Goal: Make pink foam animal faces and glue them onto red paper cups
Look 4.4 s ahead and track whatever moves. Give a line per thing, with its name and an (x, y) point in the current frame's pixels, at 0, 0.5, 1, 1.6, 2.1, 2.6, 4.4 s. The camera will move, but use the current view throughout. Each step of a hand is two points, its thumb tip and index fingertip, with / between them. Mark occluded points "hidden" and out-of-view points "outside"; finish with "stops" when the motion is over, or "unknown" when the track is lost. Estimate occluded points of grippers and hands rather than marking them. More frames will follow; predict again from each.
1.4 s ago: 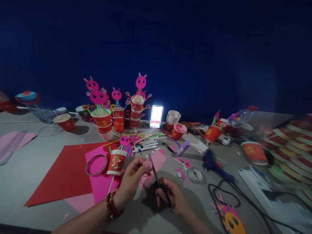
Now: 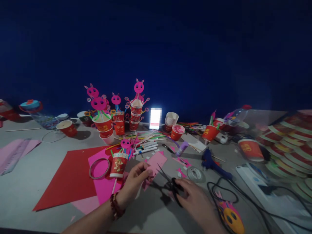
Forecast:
black-handled scissors: (170, 183) (180, 194) (181, 188) (182, 181) stops
small pink foam circle: (151, 171) (153, 170) (151, 174) (155, 191) stops
small pink foam circle: hidden hidden (162, 181) (168, 194) (167, 192) (164, 191) (162, 191)
left hand: (153, 168)/(149, 173) (156, 170)/(152, 175) (157, 173)/(156, 181) (157, 193)/(156, 193) (149, 191)/(152, 186) (146, 198)/(152, 195) (148, 202)/(156, 205)
right hand: (173, 191)/(173, 185) (185, 203)/(188, 199) (165, 177)/(166, 184) (172, 189)/(171, 191) (170, 197)/(166, 195) (168, 191)/(165, 190) unknown

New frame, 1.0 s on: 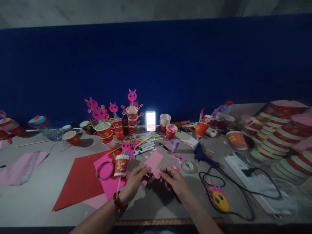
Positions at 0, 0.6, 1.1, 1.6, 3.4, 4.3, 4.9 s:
black-handled scissors: (174, 179) (174, 172) stops
small pink foam circle: (148, 170) (154, 185) stops
small pink foam circle: (157, 174) (164, 185) (163, 184) (161, 183) stops
white marker with teal end: (145, 150) (145, 150) (145, 150) (145, 150) hidden (172, 177) (218, 170)
left hand: (152, 167)/(152, 175) (155, 185)/(154, 186) (149, 185)/(151, 180) (146, 190)/(151, 187) (147, 193)/(154, 195) (152, 181)/(155, 181) (143, 183)/(141, 201)
right hand: (159, 171)/(161, 176) (168, 181)/(167, 182) (167, 188)/(163, 186) (164, 183)/(162, 182) unknown

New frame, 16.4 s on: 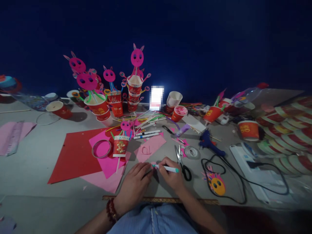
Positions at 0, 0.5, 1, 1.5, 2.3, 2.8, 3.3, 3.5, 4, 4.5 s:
black-handled scissors: (181, 163) (181, 163) (181, 163) (183, 154) (185, 160) stops
white marker with teal end: (168, 168) (171, 168) (186, 164) (186, 165) (169, 169) (169, 169) (170, 169) (172, 169) (178, 169) (175, 170)
left hand: (149, 178)/(155, 172) (148, 177)/(155, 172) (151, 184)/(159, 178) (156, 186)/(162, 180) (152, 181)/(158, 177) (151, 181)/(158, 176) (151, 181)/(158, 176) (151, 181)/(158, 177) (158, 183)/(165, 175) (158, 184)/(164, 175)
right hand: (160, 164)/(161, 170) (163, 163)/(163, 168) (178, 160)/(177, 165) (175, 161)/(175, 163) (161, 165)/(160, 170) (161, 164)/(161, 168) (162, 164)/(161, 169) (163, 164)/(163, 169) (170, 164)/(170, 170) (167, 165)/(167, 170)

